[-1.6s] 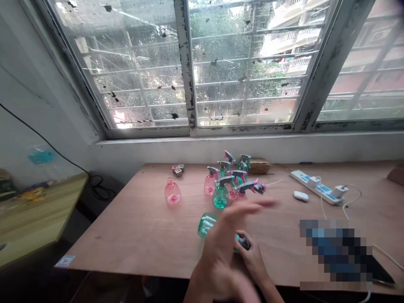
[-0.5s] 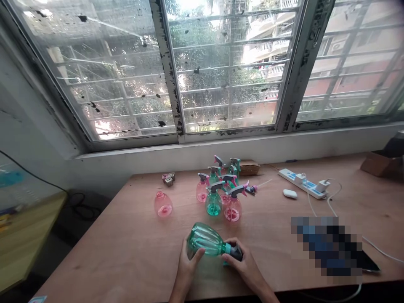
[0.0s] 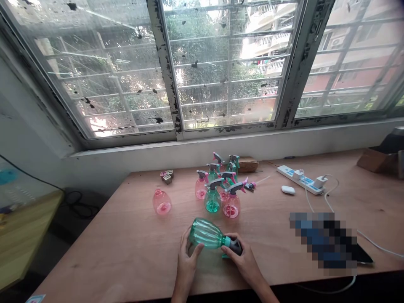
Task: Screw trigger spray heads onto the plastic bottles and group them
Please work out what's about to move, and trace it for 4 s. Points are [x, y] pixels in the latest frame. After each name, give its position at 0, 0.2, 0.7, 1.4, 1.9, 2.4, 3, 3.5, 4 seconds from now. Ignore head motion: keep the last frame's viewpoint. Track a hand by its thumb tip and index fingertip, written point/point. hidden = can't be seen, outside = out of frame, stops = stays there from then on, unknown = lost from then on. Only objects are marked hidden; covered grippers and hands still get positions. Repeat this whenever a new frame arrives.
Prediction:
green spray bottle with teal trigger: [212, 236] [209, 237] [207, 242] [213, 238] [215, 235] [213, 237] [212, 238] [212, 237] [210, 239]
left hand: [201, 241]/[194, 229] [196, 238]/[193, 232] [193, 236]/[192, 237] [199, 241]/[190, 229] [205, 246]/[196, 228] [208, 246]/[194, 229] [205, 244]/[193, 231] [203, 242]/[193, 230] [199, 238]/[190, 232]
right hand: [223, 247]/[224, 240] [222, 252]/[221, 242] [227, 255]/[216, 245] [225, 251]/[226, 247] [228, 242]/[229, 240] [225, 247]/[227, 245] [224, 248]/[226, 246] [224, 247]/[225, 245] [221, 252]/[223, 246]

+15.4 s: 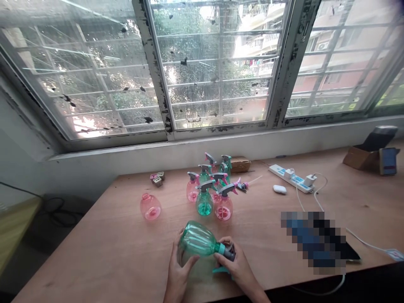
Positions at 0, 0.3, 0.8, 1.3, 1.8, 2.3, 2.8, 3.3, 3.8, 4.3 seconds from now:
left hand: [196, 252]/[184, 233] [196, 251]/[186, 235] [198, 254]/[184, 232] [197, 253]/[186, 234] [194, 250]/[187, 234] [194, 251]/[188, 233] [194, 251]/[187, 237] [195, 252]/[186, 235] [197, 254]/[185, 236] [201, 259]/[185, 234]

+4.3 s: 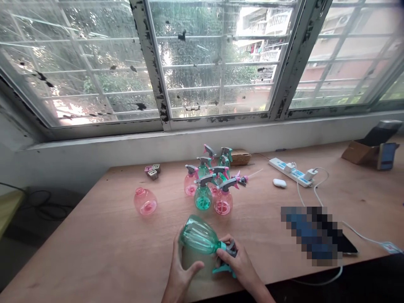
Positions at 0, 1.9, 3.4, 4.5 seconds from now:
green spray bottle with teal trigger: [205, 238] hidden [230, 193] [230, 192]
pink spray bottle with grey head: [222, 199] [222, 199] [222, 199] [212, 198]

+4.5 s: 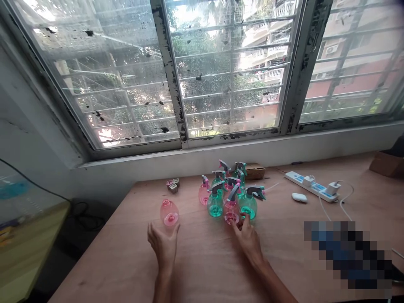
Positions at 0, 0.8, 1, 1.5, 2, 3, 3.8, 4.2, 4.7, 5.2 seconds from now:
translucent pink bottle body: [169, 213] [237, 265] [242, 261] [237, 250] [231, 250] [225, 259] [222, 258] [224, 257] stops
pink and grey trigger spray head: [260, 191] [260, 191] [260, 191] [262, 195] [284, 253] [261, 251] stops
left hand: [177, 222]/[152, 220] [237, 279]/[223, 257] [244, 272]/[231, 252] [243, 259]/[226, 242] [228, 256]/[218, 242] [211, 249]/[204, 240] [224, 275]/[207, 242] [225, 273]/[208, 243] stops
right hand: [232, 220]/[239, 214] [264, 230]/[260, 229] [264, 210]/[264, 204] [256, 195]/[259, 194] [273, 248]/[277, 242] [256, 260]/[249, 252] [247, 260]/[247, 251] [249, 256]/[248, 251] [246, 261]/[246, 251] [247, 260]/[249, 259]

